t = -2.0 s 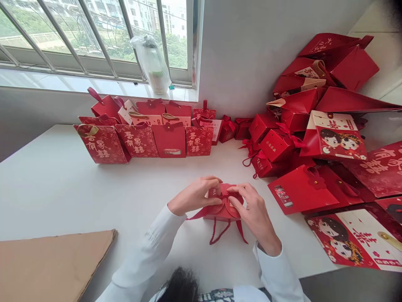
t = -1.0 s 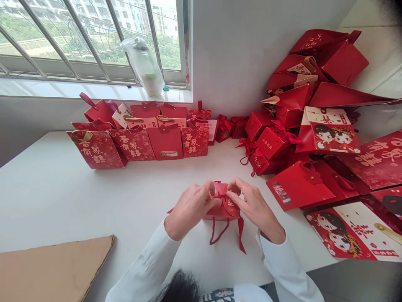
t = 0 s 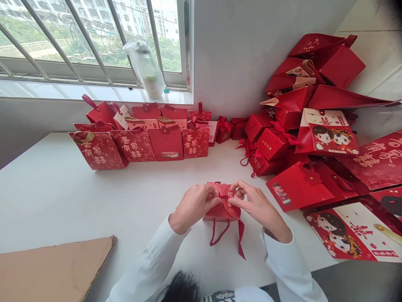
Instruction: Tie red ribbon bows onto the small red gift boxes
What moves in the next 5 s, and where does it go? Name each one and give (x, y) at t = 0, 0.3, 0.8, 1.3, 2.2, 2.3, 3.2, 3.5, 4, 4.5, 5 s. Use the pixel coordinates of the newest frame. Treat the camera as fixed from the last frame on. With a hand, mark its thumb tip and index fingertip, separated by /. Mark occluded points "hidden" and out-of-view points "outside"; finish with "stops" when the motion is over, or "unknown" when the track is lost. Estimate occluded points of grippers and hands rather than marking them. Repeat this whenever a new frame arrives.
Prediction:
small red gift box with cord handles: (222, 206) (222, 205) (222, 205) (222, 205) (222, 205) (222, 205) (222, 208) (222, 208) (220, 212) stops
left hand: (218, 198)/(208, 203) (217, 198)/(206, 201) (218, 199)/(209, 204) (216, 201)/(208, 205) (214, 202)/(207, 207) (213, 202)/(207, 207) (221, 214)/(216, 214) (228, 205)/(227, 208) (226, 204)/(227, 207) (230, 210)/(229, 212) (229, 208)/(228, 210)
right hand: (232, 198)/(232, 197) (235, 198)/(235, 204) (231, 190)/(230, 186) (233, 194)/(230, 184) (230, 192)/(227, 184) (230, 192)/(228, 185) (230, 193)/(226, 185) (230, 193)/(227, 186) (231, 200)/(227, 194) stops

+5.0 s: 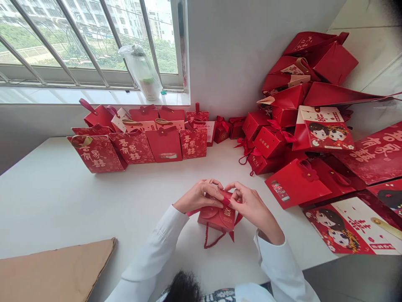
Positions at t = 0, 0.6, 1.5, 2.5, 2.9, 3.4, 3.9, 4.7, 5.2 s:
left hand: (227, 207)/(227, 209) (226, 209)/(221, 199) (229, 208)/(225, 197) (222, 199)/(215, 201) (222, 199)/(221, 202) (227, 197)/(221, 201) (223, 198)/(223, 195) (214, 196)/(223, 183) (219, 199)/(222, 183)
right hand: (231, 200)/(225, 194) (233, 194)/(231, 183) (235, 192)/(217, 177) (236, 232)/(225, 233) (238, 202)/(237, 208) (229, 208)/(229, 215) (227, 202)/(224, 207) stops

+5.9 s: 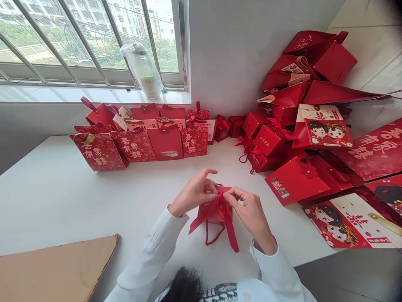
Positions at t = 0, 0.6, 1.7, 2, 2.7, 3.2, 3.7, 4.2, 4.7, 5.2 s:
small red gift box with cord handles: (217, 208) (216, 209) (216, 209) (217, 209) (216, 207) (214, 202) (214, 199) stops
red satin ribbon: (220, 197) (218, 197) (224, 197) (224, 197) (217, 198) (219, 194) (218, 190) stops
left hand: (215, 196)/(220, 176) (212, 194)/(217, 180) (225, 192)/(222, 196) (214, 197)/(215, 201) (208, 189)/(203, 194) (205, 183)/(200, 188) (208, 187)/(207, 187) (204, 182)/(209, 183) (208, 177)/(211, 181) (208, 177)/(209, 183)
right hand: (225, 192)/(225, 203) (226, 193)/(225, 205) (230, 195)/(236, 207) (230, 194)/(235, 206) (226, 194)/(231, 203) (230, 189)/(233, 202) (226, 181)/(227, 190) (223, 180)/(224, 189) (226, 185)/(228, 193) (229, 186)/(231, 196)

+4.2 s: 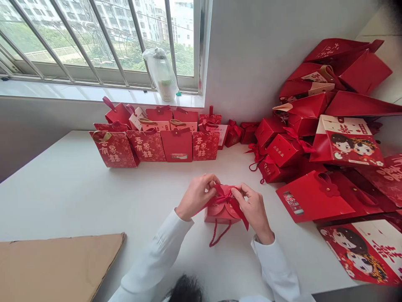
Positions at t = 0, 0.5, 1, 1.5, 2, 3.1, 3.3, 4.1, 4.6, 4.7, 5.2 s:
red satin ribbon: (226, 198) (229, 199) (229, 199) (229, 199) (229, 199) (235, 201) (235, 199) (234, 196) stops
left hand: (213, 188)/(219, 190) (218, 183)/(221, 188) (218, 183)/(219, 190) (217, 182)/(217, 189) (217, 185)/(218, 187) (228, 193)/(228, 199) (227, 190)/(227, 197) (236, 200)/(230, 197) (231, 194)/(229, 199) stops
right hand: (233, 189)/(235, 198) (237, 194)/(238, 203) (240, 195)/(242, 207) (241, 195)/(242, 207) (243, 194)/(245, 203) (250, 220)/(249, 222) (242, 202)/(241, 206) (239, 192)/(237, 189) (241, 189)/(237, 190) (241, 190)/(238, 191) (237, 191)/(234, 193)

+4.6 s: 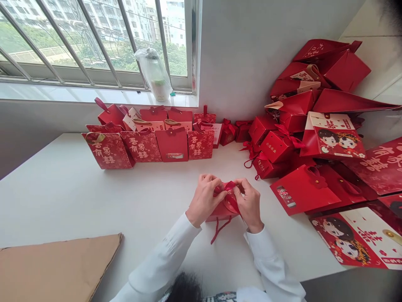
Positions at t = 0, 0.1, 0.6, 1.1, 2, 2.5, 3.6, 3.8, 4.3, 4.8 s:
left hand: (226, 191)/(224, 195) (225, 191)/(224, 195) (225, 192)/(222, 196) (223, 194)/(223, 196) (216, 183)/(209, 191) (211, 184)/(214, 182) (215, 181)/(216, 185) (214, 184)/(219, 186) (213, 181)/(218, 188) (213, 180)/(218, 186)
right hand: (235, 185)/(232, 187) (235, 186)/(232, 187) (232, 188)/(229, 190) (234, 186)/(232, 192) (232, 186)/(229, 188) (237, 190)/(232, 188) (230, 190)/(233, 189) (228, 189)/(230, 187) (230, 188)/(237, 183) (232, 187)/(242, 185)

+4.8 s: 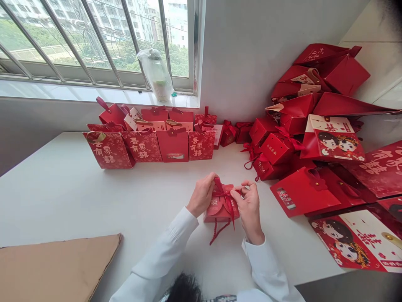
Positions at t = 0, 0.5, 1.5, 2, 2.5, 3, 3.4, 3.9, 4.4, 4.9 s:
left hand: (214, 181)/(218, 187) (230, 191)/(226, 184) (224, 198)/(223, 201) (231, 196)/(223, 201) (230, 193)/(222, 199) (232, 193)/(226, 197) (228, 191)/(224, 195) (215, 181)/(210, 192) stops
right hand: (233, 189)/(242, 186) (232, 189)/(241, 185) (230, 190)/(240, 184) (229, 189)/(238, 182) (238, 201)/(242, 208) (233, 214)/(241, 205) (234, 219)/(239, 203) (233, 190)/(232, 187) (227, 189)/(229, 194) (226, 187)/(229, 191)

